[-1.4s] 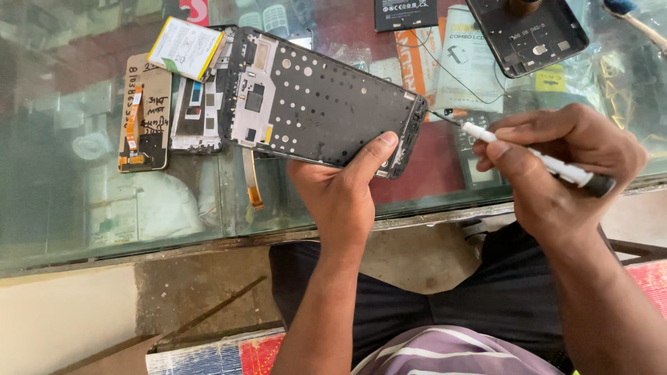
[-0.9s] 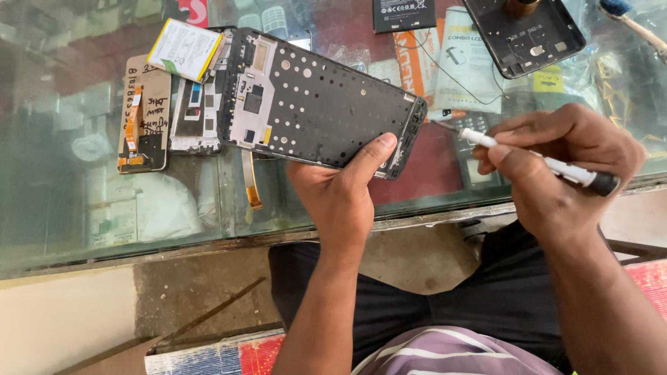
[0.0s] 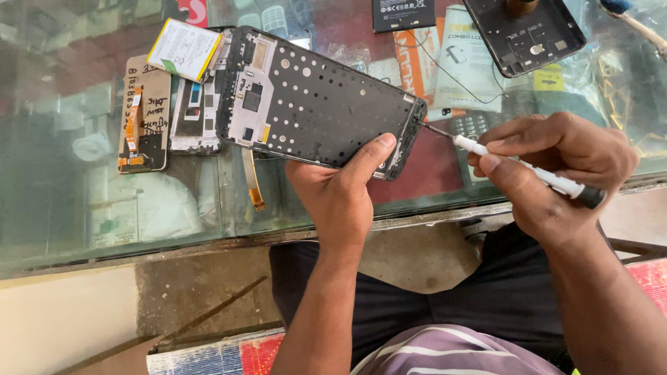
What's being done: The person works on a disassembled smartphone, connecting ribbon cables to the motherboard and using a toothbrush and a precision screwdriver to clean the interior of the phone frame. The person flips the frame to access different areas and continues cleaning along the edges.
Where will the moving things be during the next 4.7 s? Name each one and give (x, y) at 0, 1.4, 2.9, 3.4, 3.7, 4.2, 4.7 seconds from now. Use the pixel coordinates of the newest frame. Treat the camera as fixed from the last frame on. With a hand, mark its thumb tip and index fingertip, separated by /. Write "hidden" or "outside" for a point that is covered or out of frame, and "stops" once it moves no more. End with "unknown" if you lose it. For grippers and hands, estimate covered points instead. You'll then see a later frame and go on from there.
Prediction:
white precision screwdriver: (518, 165) (510, 162) (507, 168) (491, 166) (496, 174) (493, 170) (490, 170)
right hand: (491, 149)/(505, 150) (483, 147)/(505, 155) (478, 153)/(499, 155) (468, 152)/(489, 159) (471, 158)/(491, 160) stops

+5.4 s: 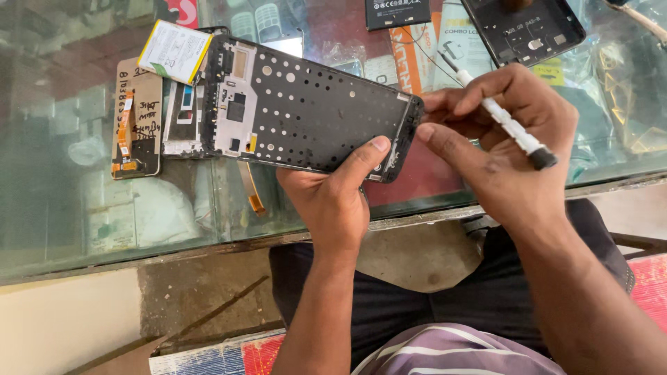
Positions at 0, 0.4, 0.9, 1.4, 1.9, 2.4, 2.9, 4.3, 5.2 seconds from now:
white precision screwdriver: (497, 110) (507, 105) (502, 106) (490, 136) (464, 123) (453, 112) (511, 93) (536, 99) (539, 124)
right hand: (429, 124)/(461, 107) (436, 123)/(472, 104) (441, 111)/(469, 108) (431, 130)/(463, 132) (425, 121)/(453, 111) (432, 129)/(449, 119) (456, 110)/(503, 94) (488, 118)/(527, 96) (474, 138)/(529, 125)

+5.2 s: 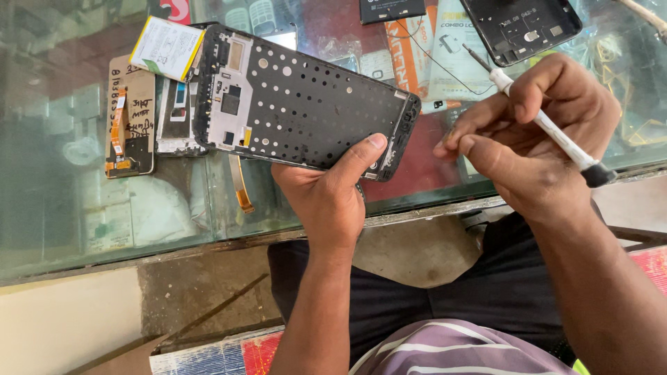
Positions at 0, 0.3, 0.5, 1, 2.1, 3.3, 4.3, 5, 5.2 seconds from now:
white precision screwdriver: (537, 115) (536, 115) (536, 114) (499, 170) (490, 163) (501, 175) (502, 180) stops
right hand: (471, 130)/(527, 115) (467, 132)/(521, 119) (482, 119)/(517, 119) (470, 145)/(495, 142) (455, 141)/(478, 137) (451, 149)/(466, 145) (448, 155)/(464, 150) stops

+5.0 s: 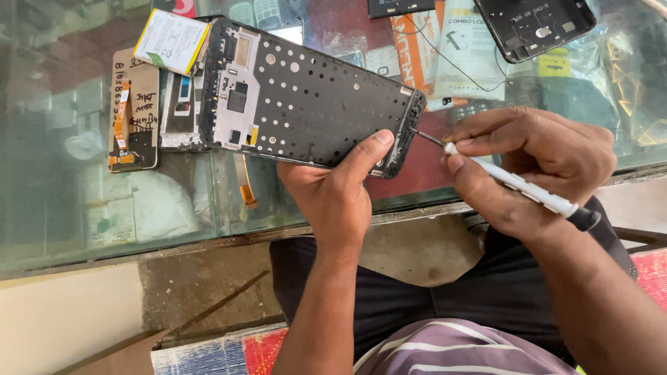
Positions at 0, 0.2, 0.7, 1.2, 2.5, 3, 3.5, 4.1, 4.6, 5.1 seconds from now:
white precision screwdriver: (504, 176) (507, 178) (502, 178) (511, 176) (506, 178) (506, 179) (508, 177) (513, 180) (503, 176) (517, 183)

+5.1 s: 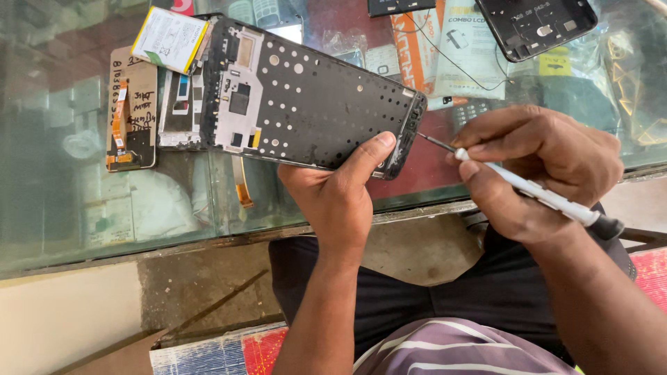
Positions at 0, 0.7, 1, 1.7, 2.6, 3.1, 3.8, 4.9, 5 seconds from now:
white precision screwdriver: (519, 183) (507, 179) (505, 177) (507, 182) (504, 192) (504, 188) (507, 189) (510, 193) (512, 193)

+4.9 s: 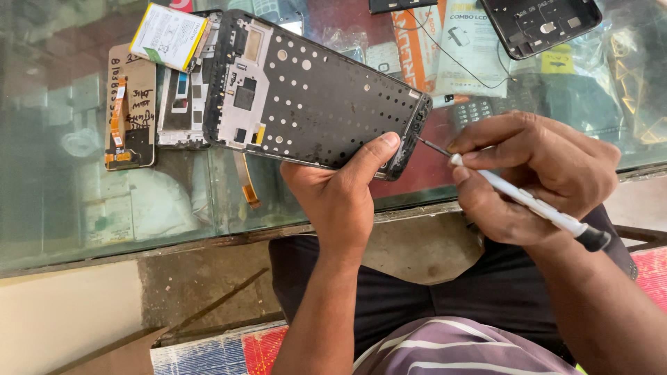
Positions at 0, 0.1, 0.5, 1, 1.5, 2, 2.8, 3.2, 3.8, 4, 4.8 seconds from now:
white precision screwdriver: (513, 191) (515, 191) (510, 190) (509, 193) (526, 170) (515, 173) (516, 168) (529, 170) (522, 171) stops
right hand: (468, 156)/(482, 158) (468, 154)/(484, 158) (463, 160)/(474, 162) (460, 154)/(473, 162) (477, 133)/(498, 139) (467, 137)/(485, 140) (471, 136)/(488, 137) (478, 135)/(490, 137) (472, 138)/(488, 136) (472, 140)/(488, 139) (471, 144)/(487, 142)

